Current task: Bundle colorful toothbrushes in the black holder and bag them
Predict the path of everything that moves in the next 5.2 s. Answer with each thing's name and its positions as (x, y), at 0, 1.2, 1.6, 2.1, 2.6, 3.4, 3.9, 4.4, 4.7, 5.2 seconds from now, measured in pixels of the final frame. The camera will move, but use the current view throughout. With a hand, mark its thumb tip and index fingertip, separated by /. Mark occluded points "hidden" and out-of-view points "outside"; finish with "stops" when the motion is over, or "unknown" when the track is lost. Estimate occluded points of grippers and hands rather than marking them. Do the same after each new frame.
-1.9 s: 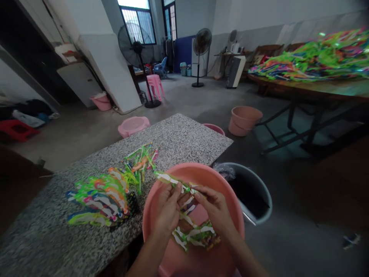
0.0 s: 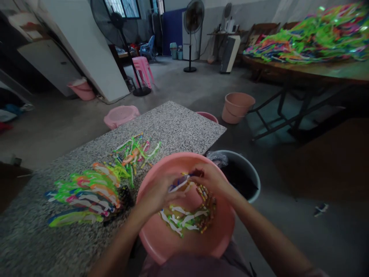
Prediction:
blue and white toothbrush: (180, 183) (159, 184) (161, 189) (126, 155) (130, 168) stops
yellow and white toothbrush: hidden hidden hidden (198, 188) (194, 168) (161, 180) (163, 179) (162, 179) (161, 180) (115, 148)
left hand: (180, 185)/(176, 181) (175, 184)/(172, 184) (177, 189)/(176, 191) (147, 160)/(143, 163) (177, 173)/(174, 167) (179, 181)/(176, 182) (179, 182)/(176, 182) (180, 183)/(177, 184) (181, 185)/(180, 186) (140, 151)/(134, 150)
right hand: (189, 180)/(187, 180) (187, 195)/(181, 188) (184, 201)/(179, 196) (193, 188)/(192, 176) (192, 171)/(193, 171) (191, 185)/(194, 184) (195, 192)/(191, 186) (195, 194)/(190, 190) (184, 192)/(182, 187) (183, 188)/(184, 180)

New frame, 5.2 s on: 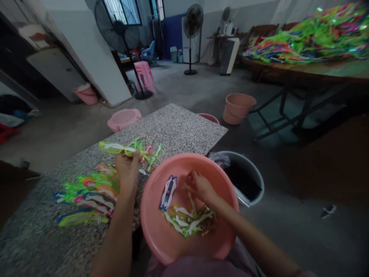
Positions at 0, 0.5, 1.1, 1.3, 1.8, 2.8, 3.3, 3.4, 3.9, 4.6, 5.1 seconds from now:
yellow and white toothbrush: (120, 148) (156, 147) stops
yellow and white toothbrush: (191, 203) (189, 173) (172, 176) (168, 174) (167, 178) (126, 150) hidden hidden hidden hidden hidden
blue and white toothbrush: (171, 193) hidden hidden hidden hidden (168, 192) (176, 189) (178, 188) (175, 183) (168, 183) (167, 181)
left hand: (144, 151)/(138, 150) (191, 185)/(188, 181) (184, 178)/(181, 178) (182, 178)/(180, 178) (181, 179)/(179, 181) (136, 152)/(128, 152) unknown
right hand: (186, 187)/(187, 179) (190, 178)/(191, 173) (196, 184)/(199, 184) (194, 189)/(193, 182) (191, 192)/(190, 189) (175, 187)/(176, 179) (198, 185)/(197, 184) (206, 196)/(203, 196) (197, 192)/(196, 190) (188, 195)/(190, 191) (188, 195)/(190, 191)

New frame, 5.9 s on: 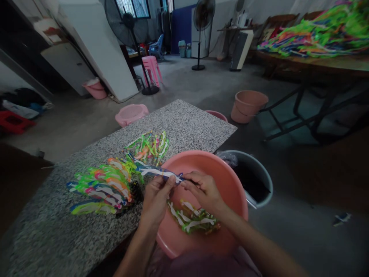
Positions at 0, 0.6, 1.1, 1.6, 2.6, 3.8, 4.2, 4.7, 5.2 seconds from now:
blue and white toothbrush: (161, 173) (148, 153) hidden hidden hidden hidden hidden hidden hidden
blue and white toothbrush: hidden (185, 174) (175, 183) (174, 181) (176, 183) (140, 156) hidden hidden hidden
yellow and white toothbrush: hidden (190, 207) hidden hidden hidden (189, 196) (184, 187) (176, 184) (178, 186)
left hand: (177, 178)/(175, 182) (156, 159)/(147, 154) (184, 185)/(183, 183) (187, 184)/(183, 184) (187, 184)/(185, 185) (149, 150)/(140, 152) (198, 185)/(199, 185) (194, 187)/(189, 187) (198, 188)/(197, 191)
right hand: (181, 183)/(178, 184) (191, 178)/(191, 178) (205, 211)/(202, 213) (201, 190)/(203, 188) (200, 195)/(198, 196) (193, 177)/(195, 179) (204, 198)/(206, 190) (202, 197)/(201, 193) (201, 201)/(199, 192)

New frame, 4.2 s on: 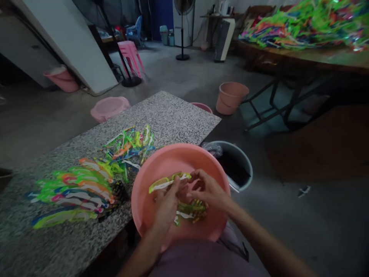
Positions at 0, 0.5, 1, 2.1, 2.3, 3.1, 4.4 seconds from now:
yellow and white toothbrush: (169, 182) (159, 180) (160, 183) (105, 152) hidden hidden hidden
green and white toothbrush: hidden (189, 211) (189, 211) (181, 207) (186, 177) (161, 179) (156, 182)
left hand: (183, 179)/(184, 178) (179, 181)/(175, 181) (182, 183)/(181, 185) (119, 145)/(118, 153) (132, 155)/(126, 154) (180, 180)/(176, 180) (175, 182)/(173, 188)
right hand: (189, 190)/(192, 182) (188, 190)/(186, 186) (186, 194)/(183, 186) (191, 210)/(187, 205) (189, 187)/(188, 187) (196, 184)/(198, 182) (185, 190)/(180, 183)

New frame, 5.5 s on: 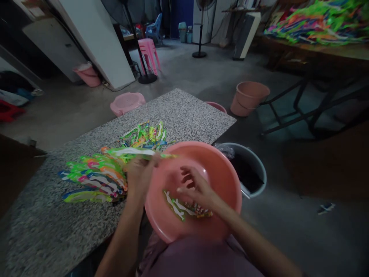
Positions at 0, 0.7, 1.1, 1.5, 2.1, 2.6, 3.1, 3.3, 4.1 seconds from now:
green and white toothbrush: (184, 208) (187, 173) (169, 171) (168, 170) (170, 170) (163, 165) (137, 140) hidden hidden
green and white toothbrush: (174, 205) (174, 205) (174, 205) (174, 205) (174, 205) (174, 205) (181, 196) (188, 161) (179, 173)
left hand: (162, 154)/(158, 160) (202, 190)/(199, 185) (180, 175)/(178, 177) (179, 172)/(176, 173) (184, 174)/(184, 174) (178, 170)/(177, 175) (148, 147)/(142, 146) (175, 170)/(176, 175) (189, 177)/(188, 176)
right hand: (177, 194)/(175, 178) (206, 162)/(203, 165) (186, 205)/(185, 204) (192, 186)/(187, 177) (193, 184)/(186, 175) (183, 176)/(179, 174) (176, 188)/(176, 189) (195, 165)/(196, 169) (197, 184)/(198, 182)

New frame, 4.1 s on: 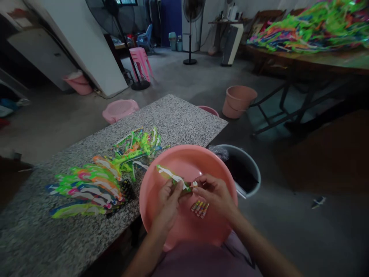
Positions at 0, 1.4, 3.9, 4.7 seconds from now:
blue and white toothbrush: (140, 164) (140, 164) (140, 164) (154, 172)
black holder with colorful toothbrushes: (89, 189) (89, 189) (109, 189) (109, 188)
left hand: (184, 183)/(183, 181) (181, 179)/(183, 181) (122, 208)/(111, 207) (108, 219)/(101, 212)
right hand: (193, 189)/(194, 186) (191, 190)/(190, 187) (170, 187)/(174, 189) (169, 174)/(167, 174)

